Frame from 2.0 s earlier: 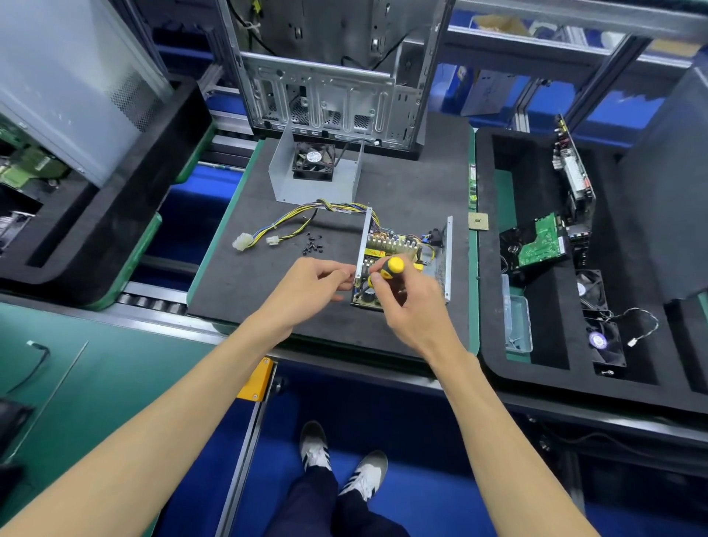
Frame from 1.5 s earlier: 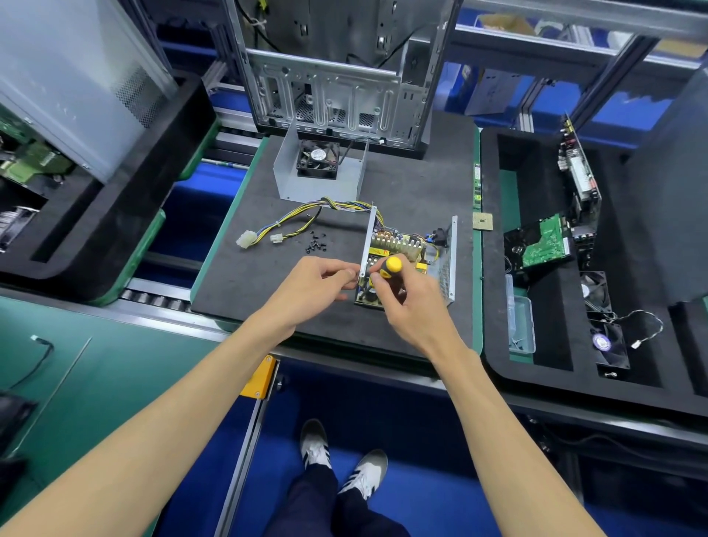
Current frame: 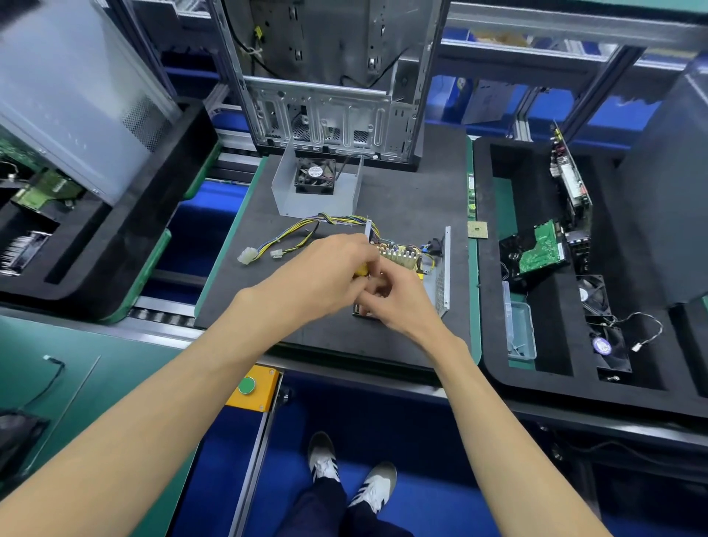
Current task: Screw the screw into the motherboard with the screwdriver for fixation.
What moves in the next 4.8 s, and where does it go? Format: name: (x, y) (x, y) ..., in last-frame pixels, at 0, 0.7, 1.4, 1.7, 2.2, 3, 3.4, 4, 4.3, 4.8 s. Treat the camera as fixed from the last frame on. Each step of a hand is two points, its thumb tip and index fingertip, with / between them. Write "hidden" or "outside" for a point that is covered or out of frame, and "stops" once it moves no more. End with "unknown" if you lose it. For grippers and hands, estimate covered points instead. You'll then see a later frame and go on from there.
yellow and black screwdriver: (362, 272) (367, 266) (405, 273) (419, 261) (434, 247) (396, 280) (389, 278) (389, 279) (386, 280) (374, 263)
left hand: (364, 273)/(371, 272) (373, 264)/(378, 251) (340, 288)/(351, 283) (362, 299)/(366, 286) (355, 265)/(368, 262) (344, 271)/(352, 271) (356, 262)/(365, 260) (364, 267)/(372, 269) (363, 269)/(370, 271) (358, 266)/(367, 268)
right hand: (356, 288)/(357, 283) (360, 283)/(359, 282) (395, 274)/(389, 274) (428, 251)/(416, 251) (455, 238)/(438, 235) (384, 288)/(381, 288) (375, 285)/(376, 285) (374, 285)/(374, 285) (372, 289)/(374, 286) (363, 273)/(366, 276)

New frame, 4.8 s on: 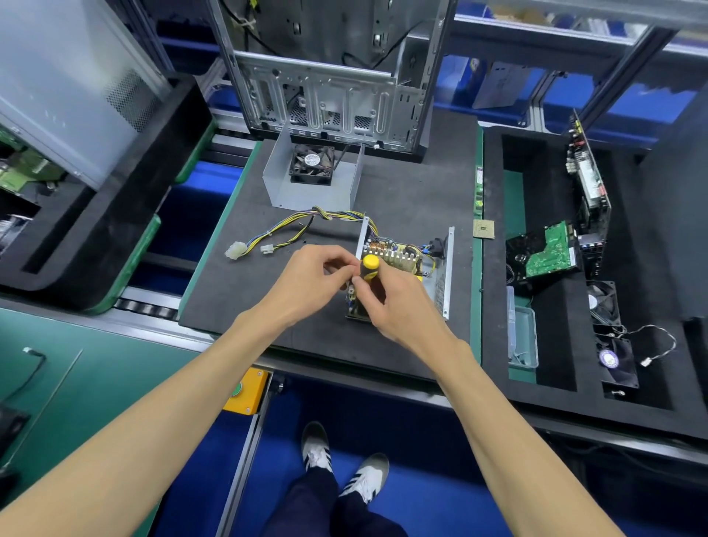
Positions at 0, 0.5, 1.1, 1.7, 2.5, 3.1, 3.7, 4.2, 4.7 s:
yellow and black screwdriver: (370, 267) (368, 258) (433, 239) (437, 241) (437, 248) (435, 249) (398, 276) (383, 278) (366, 281)
left hand: (352, 269)/(361, 271) (343, 271)/(351, 272) (357, 262)/(365, 258) (363, 253)/(368, 248) (361, 256)/(366, 251) (370, 259)/(373, 241) (348, 279)/(351, 272) (347, 282)/(352, 272) (339, 284)/(356, 273)
right hand: (357, 278)/(360, 281) (354, 267)/(361, 277) (447, 229)/(437, 236) (451, 232)/(440, 237) (451, 237)/(441, 241) (456, 240)/(440, 245) (380, 280)/(376, 284) (364, 287)/(366, 290) (351, 290)/(355, 290)

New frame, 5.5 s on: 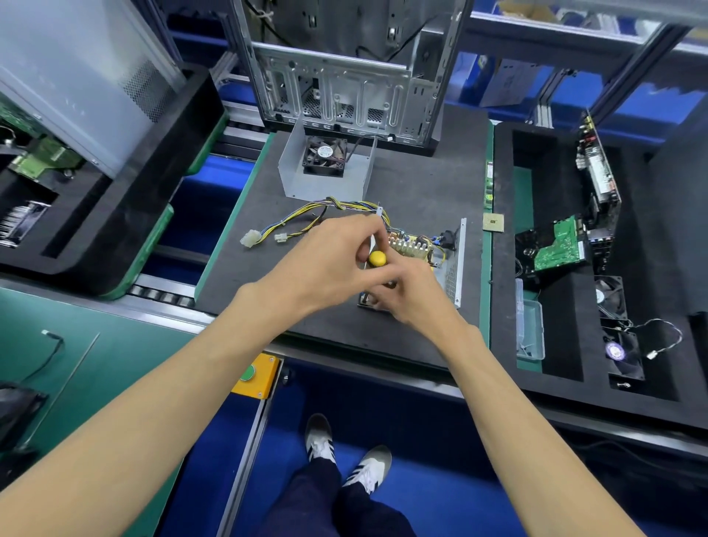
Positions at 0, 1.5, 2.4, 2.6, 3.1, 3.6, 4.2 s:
left hand: (398, 265)/(383, 255) (387, 269)/(389, 256) (360, 274)/(380, 274) (383, 274)/(369, 260) (375, 271)/(383, 269) (362, 275)/(379, 277) (390, 274)/(390, 246)
right hand: (358, 276)/(357, 257) (362, 279)/(365, 282) (357, 283)/(365, 287) (361, 284)/(362, 288) (358, 283)/(366, 294) (361, 281)/(376, 288) (367, 280)/(370, 285)

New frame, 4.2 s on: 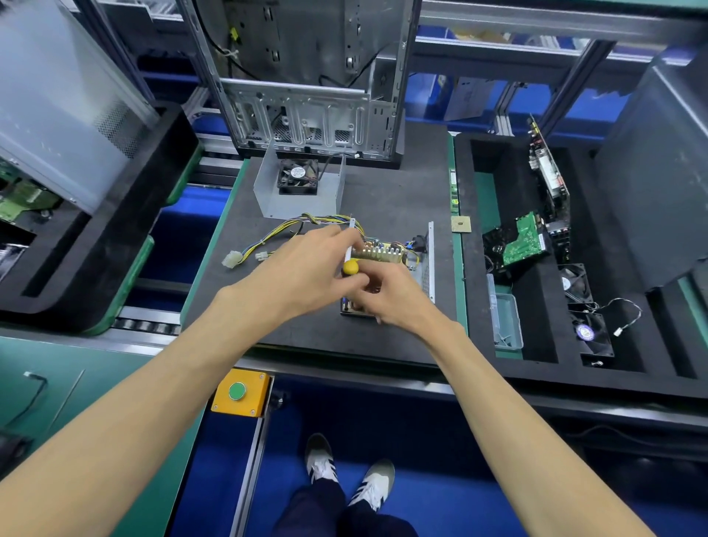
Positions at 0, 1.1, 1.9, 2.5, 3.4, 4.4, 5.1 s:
yellow and black screwdriver: (351, 268) (373, 263) (408, 225) (413, 220) (414, 246) (370, 273) (354, 267)
small black screw: hidden hidden (351, 253) (354, 243) (361, 277) hidden hidden
left hand: (365, 277)/(362, 252) (336, 246)/(341, 263) (345, 261)/(354, 252) (344, 246)/(352, 241) (324, 250)/(333, 254) (335, 267)/(347, 278) (371, 272)/(352, 263)
right hand: (345, 285)/(348, 290) (355, 274)/(358, 275) (424, 206)/(410, 217) (429, 201)/(415, 212) (426, 227)/(417, 237) (354, 281)/(357, 285) (344, 285)/(347, 273)

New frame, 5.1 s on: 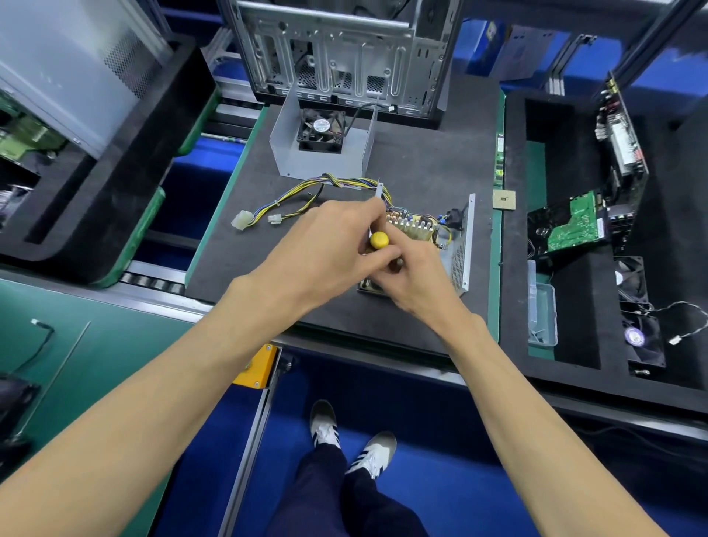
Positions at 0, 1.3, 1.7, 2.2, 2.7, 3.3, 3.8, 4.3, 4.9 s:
yellow and black screwdriver: (378, 241) (387, 238) (374, 241) (368, 246) (370, 245) (367, 250) (373, 247) (364, 250) (383, 233)
left hand: (399, 249)/(377, 236) (385, 239)/(363, 237) (387, 238)/(372, 232) (381, 249)/(364, 237) (382, 254)/(374, 246) (370, 254)/(378, 253) (375, 254)/(382, 241) (370, 254)/(381, 245) (373, 239)/(378, 221)
right hand: (365, 261)/(370, 247) (361, 255)/(372, 264) (359, 261)/(361, 272) (364, 259)/(366, 272) (362, 264)/(372, 261) (362, 272)/(363, 264) (362, 265)/(360, 259) (357, 270)/(362, 262) (372, 248)/(381, 241)

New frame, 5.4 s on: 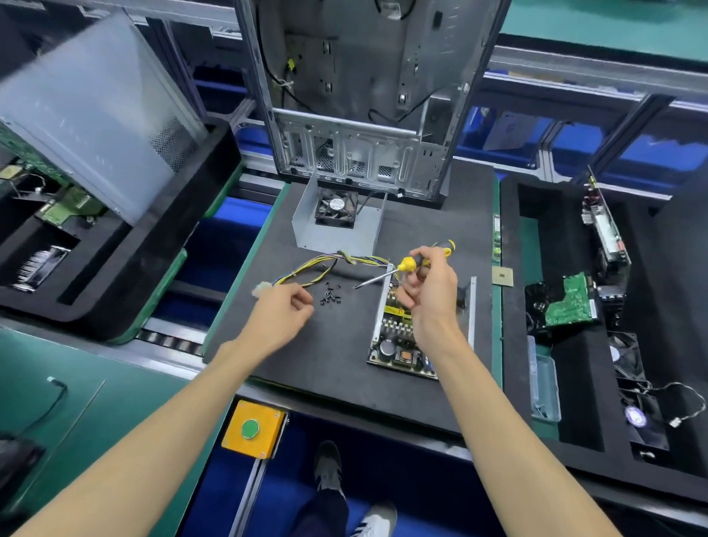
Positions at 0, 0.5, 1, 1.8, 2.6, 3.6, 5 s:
yellow and black screwdriver: (408, 265) (408, 248) (419, 250) (437, 250) (484, 242) (492, 243) (476, 254)
small black screw: hidden hidden hidden hidden (427, 245) (448, 233) (429, 258)
yellow and black cable bundle with white connectors: (314, 262) (314, 262) (314, 262) (314, 262) (314, 262) (314, 262) (317, 278)
left hand: (305, 309)/(310, 308) (314, 300)/(318, 305) (317, 284)/(328, 281) (337, 282)/(334, 287) (422, 251)/(429, 251) (442, 232)/(443, 222) (394, 250)/(374, 265)
right hand: (412, 256)/(411, 264) (413, 240)/(410, 247) (425, 242)/(421, 248) (444, 242)/(442, 248) (493, 232)/(489, 237) (500, 239)/(494, 241) (486, 248)/(479, 251)

